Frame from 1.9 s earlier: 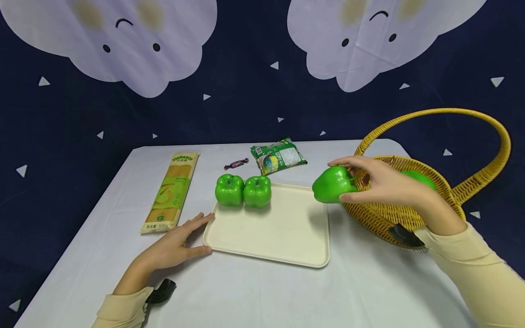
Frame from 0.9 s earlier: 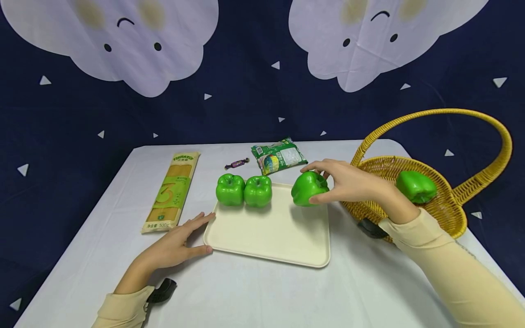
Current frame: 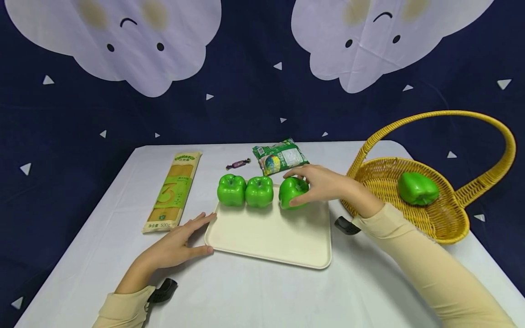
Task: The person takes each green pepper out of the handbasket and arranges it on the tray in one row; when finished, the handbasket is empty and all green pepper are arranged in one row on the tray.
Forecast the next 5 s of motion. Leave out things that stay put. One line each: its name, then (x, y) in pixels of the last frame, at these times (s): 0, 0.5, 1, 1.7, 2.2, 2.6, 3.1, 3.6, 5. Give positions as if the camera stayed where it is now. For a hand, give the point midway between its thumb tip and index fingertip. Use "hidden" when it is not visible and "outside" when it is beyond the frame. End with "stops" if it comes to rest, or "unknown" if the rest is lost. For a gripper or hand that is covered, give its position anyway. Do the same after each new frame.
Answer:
right hand: (287, 191) (283, 190) (281, 189) (281, 189) (281, 189) (285, 192) (287, 189) (316, 189) (401, 179)

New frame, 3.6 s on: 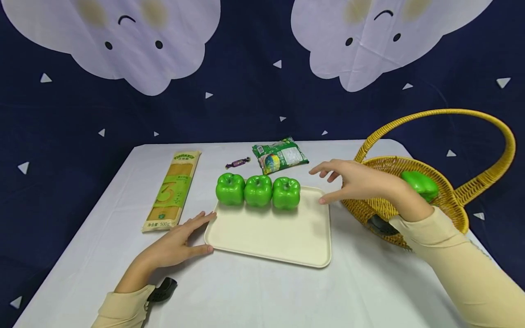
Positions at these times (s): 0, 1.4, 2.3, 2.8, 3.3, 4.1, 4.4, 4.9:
green bell pepper: (419, 187) (418, 187) (418, 188) (412, 192) (404, 193) (396, 191) (392, 188) (387, 186)
right hand: (316, 188) (401, 178) (410, 186) (412, 191) (410, 193) (397, 189) (394, 185) (393, 185)

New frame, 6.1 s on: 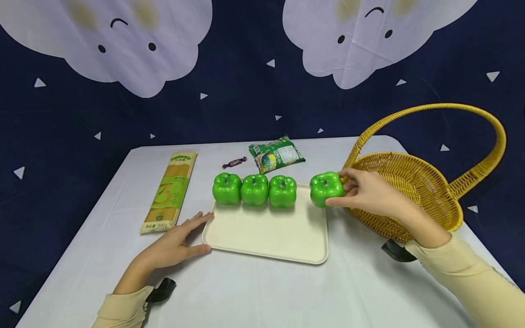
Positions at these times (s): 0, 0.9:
green bell pepper: (326, 190) (315, 192)

